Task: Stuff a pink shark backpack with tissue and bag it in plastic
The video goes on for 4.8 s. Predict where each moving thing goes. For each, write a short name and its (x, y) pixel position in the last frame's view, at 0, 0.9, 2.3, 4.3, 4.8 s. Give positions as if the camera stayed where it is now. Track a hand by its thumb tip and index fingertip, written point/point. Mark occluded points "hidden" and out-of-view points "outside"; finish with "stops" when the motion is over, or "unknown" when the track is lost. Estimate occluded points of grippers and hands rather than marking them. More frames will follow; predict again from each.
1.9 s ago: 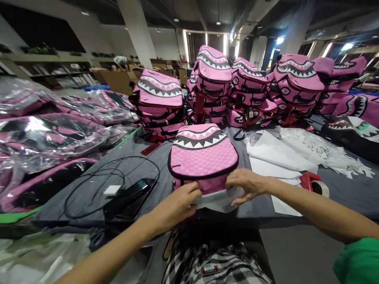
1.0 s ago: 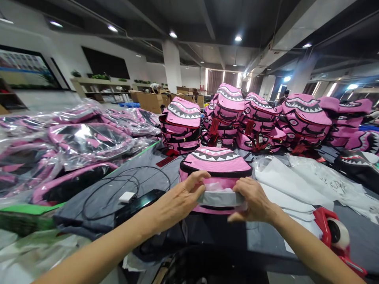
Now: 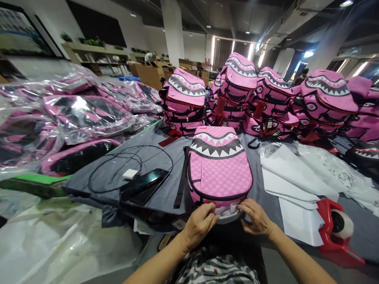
white tissue sheet: (228, 213) (230, 218) (237, 218) (221, 208) (235, 206)
left hand: (215, 215)/(214, 217) (219, 221)/(217, 222) (233, 216)/(227, 218) unknown
right hand: (241, 215)/(236, 206) (237, 214)/(238, 211) (245, 205)/(244, 210) (238, 212)/(238, 210) (245, 203)/(243, 199)

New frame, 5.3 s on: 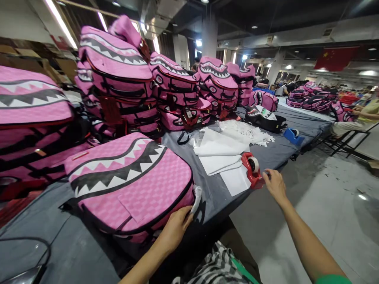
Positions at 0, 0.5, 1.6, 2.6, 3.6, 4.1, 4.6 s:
pink shark backpack: (133, 185) (135, 188) (139, 187) (140, 185) (142, 190) (140, 192) (139, 192)
white tissue sheet: (197, 199) (195, 200) (190, 203) (192, 203) (192, 213) (191, 215) (181, 230)
piece of clear tape: hidden (266, 177) (196, 216) hidden hidden hidden hidden
left hand: (195, 212)/(197, 212) (192, 215)/(194, 211) (201, 212)/(195, 213) (195, 212)/(191, 200) (185, 226)/(189, 216) (185, 229)/(190, 216) (161, 245)/(163, 232)
right hand: (263, 173)/(263, 171) (269, 175)/(269, 177) (195, 216)/(195, 220) (197, 215)/(200, 219) (194, 196)/(194, 198) (192, 194)/(192, 200) (198, 207)/(190, 204)

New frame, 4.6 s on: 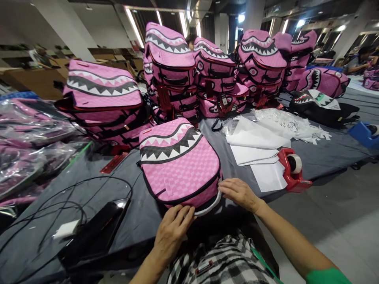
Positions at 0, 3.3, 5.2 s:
white tissue sheet: (208, 207) (169, 220) (169, 220)
white tissue sheet: (269, 176) (265, 178) (230, 228)
right hand: (226, 193)/(219, 189) (266, 175)/(266, 177) (237, 208)/(235, 210)

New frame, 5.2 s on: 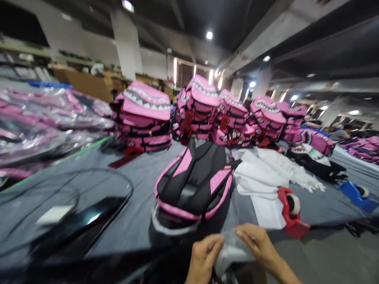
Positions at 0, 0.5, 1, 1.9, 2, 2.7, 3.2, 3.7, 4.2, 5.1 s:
white tissue sheet: (233, 251) (250, 262) (221, 239) (211, 242) (206, 239) (204, 233) (204, 237) (211, 254) (204, 247) (212, 245)
left hand: (223, 242)/(227, 246) (214, 225)/(212, 224) (216, 238)/(212, 239) (205, 229)/(205, 226) (203, 227)/(204, 224) (201, 227)/(202, 222) (204, 225)/(204, 222) (203, 228)/(204, 232) (199, 232)/(198, 229) (209, 231)/(203, 228)
right hand: (239, 234)/(234, 239) (235, 233)/(245, 242) (211, 214)/(219, 224) (209, 222)/(208, 222) (209, 224)/(209, 223) (211, 215)/(211, 218) (209, 230)/(207, 231) (208, 222)/(208, 225) (208, 226)/(207, 226) (270, 211)/(269, 213)

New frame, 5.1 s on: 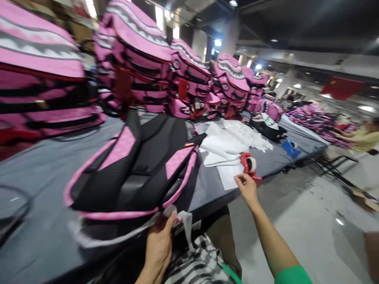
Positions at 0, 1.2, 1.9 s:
pink shark backpack: (139, 170) (149, 165) (150, 164)
left hand: (176, 213)/(171, 209) (181, 207)/(178, 205) (173, 207)/(174, 203)
right hand: (236, 177)/(236, 178) (181, 210)/(186, 211) (181, 203)/(177, 205)

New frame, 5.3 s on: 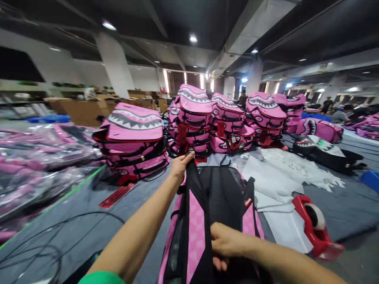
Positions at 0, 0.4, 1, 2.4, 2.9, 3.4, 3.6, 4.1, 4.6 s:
pink shark backpack: (214, 229) (215, 231) (215, 230) (217, 215) (217, 218) (213, 220) (213, 218) (209, 234) (213, 253)
left hand: (198, 153)/(194, 159) (187, 159)/(183, 165) (211, 164)/(203, 172) (238, 183)/(241, 182) (255, 177)/(253, 176) (231, 231)/(226, 240) (208, 190)/(197, 183) (194, 189)/(192, 179) (197, 190)/(192, 191)
right hand: (214, 249)/(213, 259) (196, 188)/(194, 182) (204, 258)/(205, 252) (242, 194)/(244, 192) (270, 172)/(273, 172) (221, 173)/(222, 166) (219, 176)/(221, 166) (215, 189)/(215, 179) (213, 192)/(214, 185)

